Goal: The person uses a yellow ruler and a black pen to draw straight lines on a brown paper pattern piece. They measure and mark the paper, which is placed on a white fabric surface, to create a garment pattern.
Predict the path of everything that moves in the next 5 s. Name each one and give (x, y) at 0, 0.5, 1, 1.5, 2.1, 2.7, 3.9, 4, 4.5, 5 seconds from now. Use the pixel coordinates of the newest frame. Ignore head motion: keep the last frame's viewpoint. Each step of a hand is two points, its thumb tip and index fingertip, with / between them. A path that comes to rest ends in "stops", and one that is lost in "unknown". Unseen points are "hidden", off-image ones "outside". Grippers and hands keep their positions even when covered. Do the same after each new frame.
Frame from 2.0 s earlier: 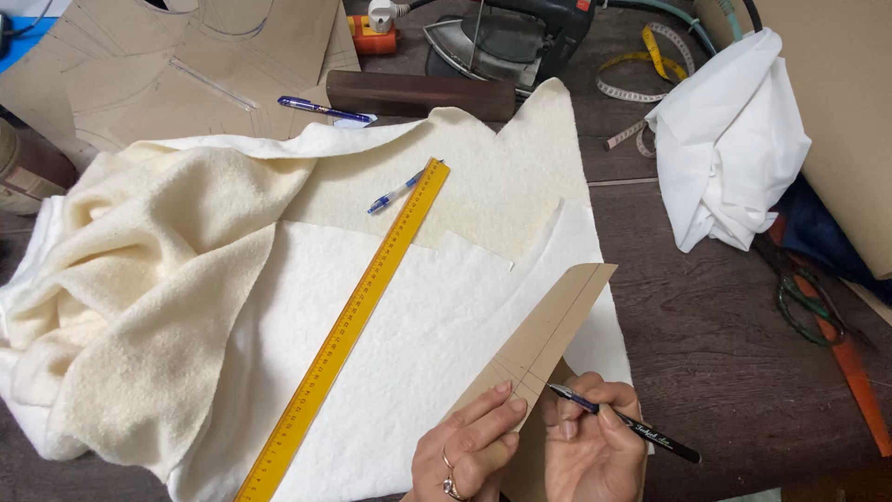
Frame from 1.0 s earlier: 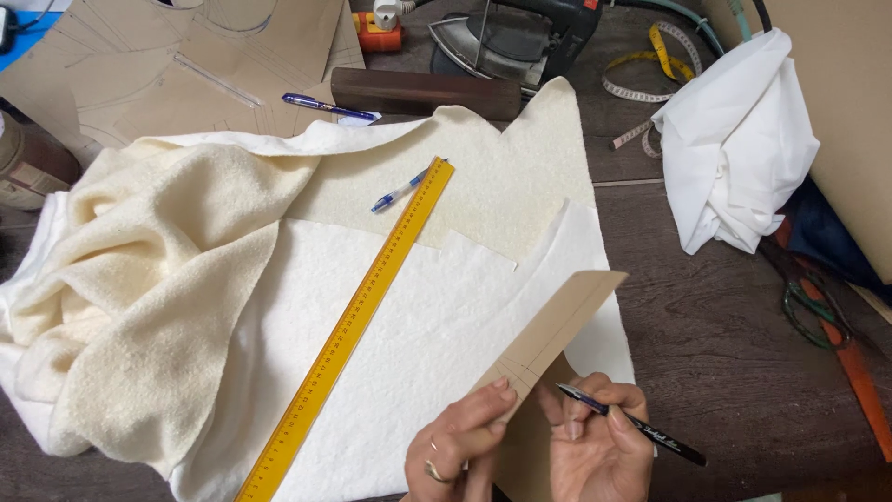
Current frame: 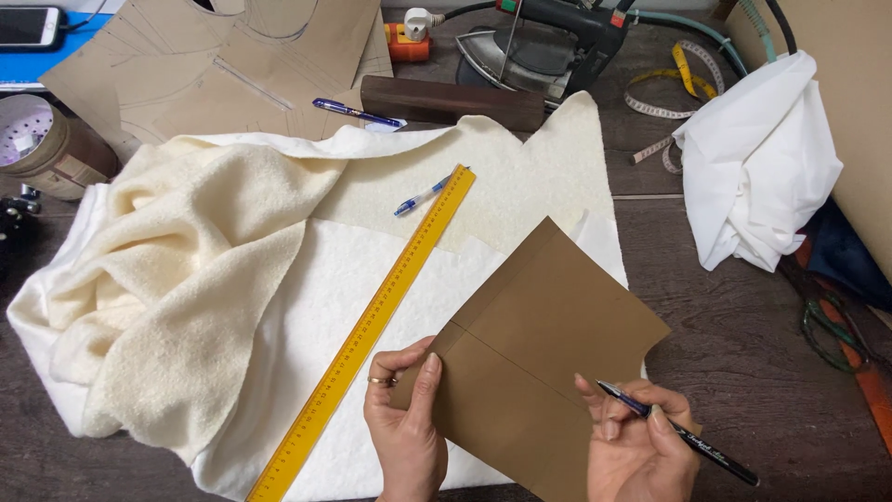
brown paper pattern piece: (537, 374) (551, 368) (570, 356) (609, 419) (617, 407) (627, 388) (587, 380) (588, 368) stops
yellow ruler: (365, 333) (365, 333) (365, 333) (365, 333) (365, 333) (365, 333) (365, 217) (330, 204) (451, 441) (407, 358)
black pen: (677, 432) (715, 409) (680, 372) (821, 409) (845, 417) (788, 392) (641, 387) (576, 402) (545, 408) (601, 290)
left hand: (433, 362)/(421, 363) (413, 357)/(400, 356) (433, 353)/(419, 336) (440, 367)/(449, 383) (445, 370)/(454, 383) (458, 357)/(461, 340) (366, 233)/(353, 229) (351, 234)/(325, 226) (471, 445)/(455, 396) (416, 369)/(407, 329)
right hand: (650, 414)/(639, 403) (690, 374)/(702, 346) (672, 385)/(686, 349) (806, 430)/(779, 407) (816, 430)/(803, 410) (760, 384)/(782, 367) (626, 344)/(597, 349) (556, 371)/(533, 352) (505, 387)/(507, 384) (568, 270)/(548, 264)

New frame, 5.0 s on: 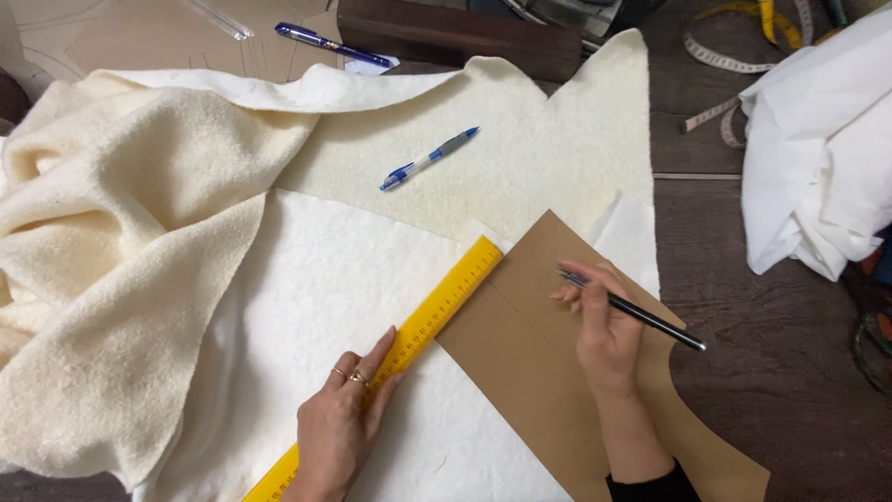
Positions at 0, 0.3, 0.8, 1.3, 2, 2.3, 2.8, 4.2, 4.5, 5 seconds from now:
yellow ruler: (387, 363) (387, 367) (396, 370) (397, 370) (400, 370) (401, 368) (401, 369) (401, 368) (401, 368) (328, 260)
black pen: (631, 310) (580, 294) (570, 302) (568, 304) (559, 304) (559, 304) (558, 303) (548, 309) (549, 310) (582, 286)
left hand: (397, 379)/(388, 331) (394, 386)/(387, 341) (398, 391)/(392, 347) (399, 389)/(392, 344) (400, 391)/(392, 347) (399, 390)/(394, 346) (400, 389)/(393, 346) (402, 391)/(394, 345) (402, 389)/(393, 345) (340, 300)/(315, 265)
right hand: (592, 282)/(565, 266) (535, 285)/(535, 275) (536, 291)/(533, 281) (540, 293)/(533, 284) (531, 294)/(525, 288) (530, 294)/(524, 288) (528, 294)/(524, 288) (517, 300)/(512, 299) (518, 302)/(513, 298) (552, 276)/(539, 266)

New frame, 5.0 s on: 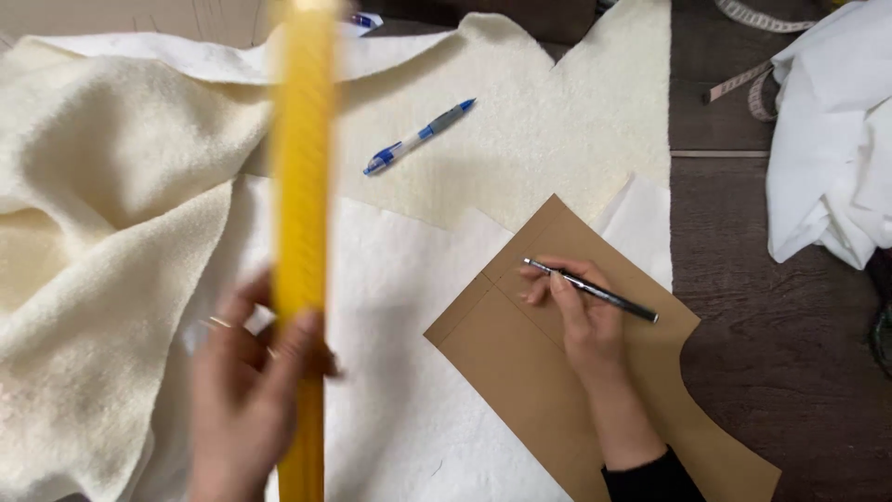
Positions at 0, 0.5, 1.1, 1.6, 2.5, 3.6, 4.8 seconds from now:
yellow ruler: (301, 265) (492, 352) (552, 387) (547, 379) (541, 376) (542, 376) (561, 366)
black pen: (591, 289) (565, 422) (640, 408) (588, 340) (555, 332) (536, 313) (586, 306)
left hand: (314, 317)/(286, 272) (435, 299)/(414, 290) (471, 314)/(462, 325) (470, 313)/(461, 327) (472, 311)/(462, 326) (472, 311)/(461, 326) (492, 304)/(491, 311)
right hand: (557, 277)/(542, 264) (532, 412)/(537, 375) (617, 380)/(612, 336) (556, 325)/(553, 316) (532, 323)/(524, 312) (516, 306)/(506, 295) (567, 293)/(558, 281)

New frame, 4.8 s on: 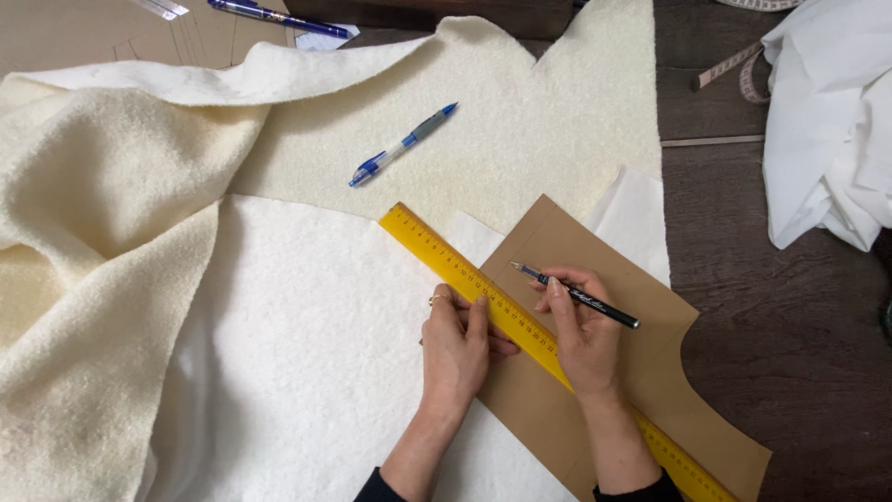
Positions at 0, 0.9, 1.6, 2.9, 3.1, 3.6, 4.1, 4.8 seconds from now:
yellow ruler: (555, 357) (552, 356) (554, 362) (522, 422) (516, 407) (516, 403) (513, 399) (515, 396)
black pen: (577, 296) (560, 303) (582, 350) (563, 417) (566, 402) (617, 406) stops
left hand: (483, 299)/(483, 306) (487, 296)/(484, 306) (469, 303)/(464, 316) (353, 451)/(341, 435) (373, 433)/(371, 408) (366, 422)/(365, 401) stops
right hand: (556, 283)/(548, 272) (533, 297)/(525, 286) (544, 357)/(547, 314) (539, 424)/(527, 403) (530, 416)/(531, 388) (568, 411)/(589, 385) (574, 405)/(590, 388) (574, 405)/(589, 384)

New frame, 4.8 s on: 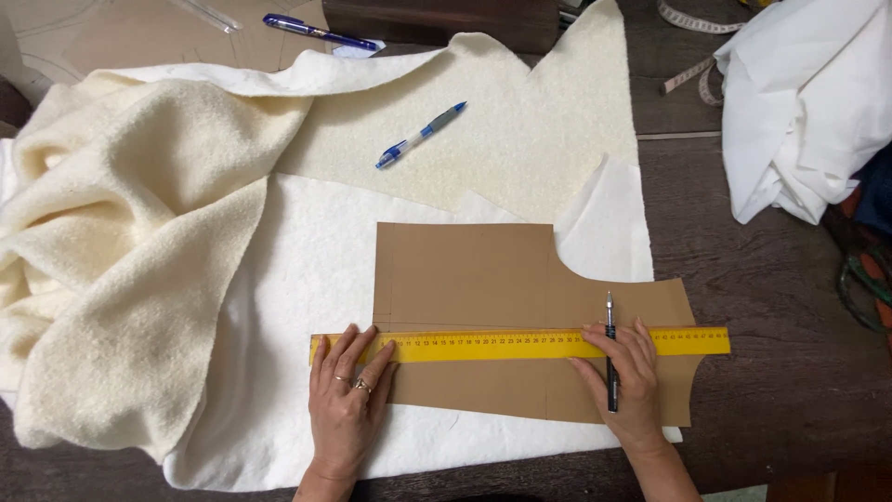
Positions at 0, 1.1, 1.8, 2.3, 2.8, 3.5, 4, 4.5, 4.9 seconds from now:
black pen: (610, 351) (610, 352) (593, 346) (433, 321) (481, 322) (607, 320) (605, 350) stops
left hand: (389, 365)/(392, 343) (409, 383)/(400, 344) (472, 429)/(476, 342) (476, 420)/(439, 366) (476, 420)/(475, 343) (474, 419)/(475, 341) (431, 383)/(432, 337) stops
right hand: (573, 358)/(585, 336) (572, 357)/(584, 335) (571, 336)/(564, 305) (414, 327)/(408, 326) (460, 329)/(450, 325) (586, 320)/(580, 319) (562, 363)/(573, 337) stops

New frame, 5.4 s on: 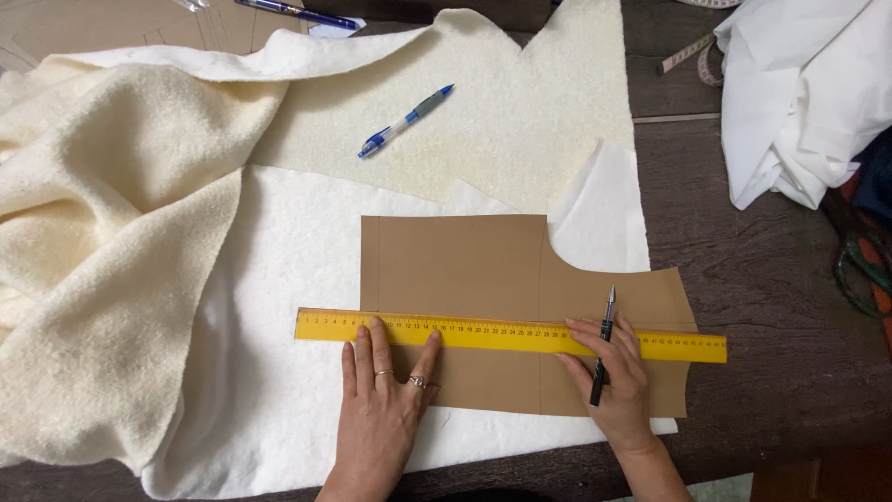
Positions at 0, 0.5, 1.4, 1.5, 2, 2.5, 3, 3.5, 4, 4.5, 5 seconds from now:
black pen: (604, 347) (604, 346) (605, 346) (605, 347) (605, 347) (605, 347) (537, 325) (422, 300) (510, 306) (591, 308) (693, 353)
left hand: (431, 382)/(436, 333) (421, 383)/(435, 335) (424, 381)/(435, 334) (407, 384)/(435, 334) (433, 382)/(435, 333) (464, 416)/(470, 333) (467, 433)/(471, 333) (465, 425)/(439, 350) (470, 432)/(471, 329) (468, 428)/(468, 328) (445, 376)/(465, 329)
right hand: (559, 355)/(572, 336) (560, 354)/(574, 340) (560, 357)/(574, 342) (560, 356)/(574, 341) (559, 356)/(574, 342) (560, 354)/(575, 344) (521, 324)/(500, 299) (401, 307)/(396, 307) (491, 309)/(484, 308) (568, 307)/(563, 317) (667, 351)/(652, 330)

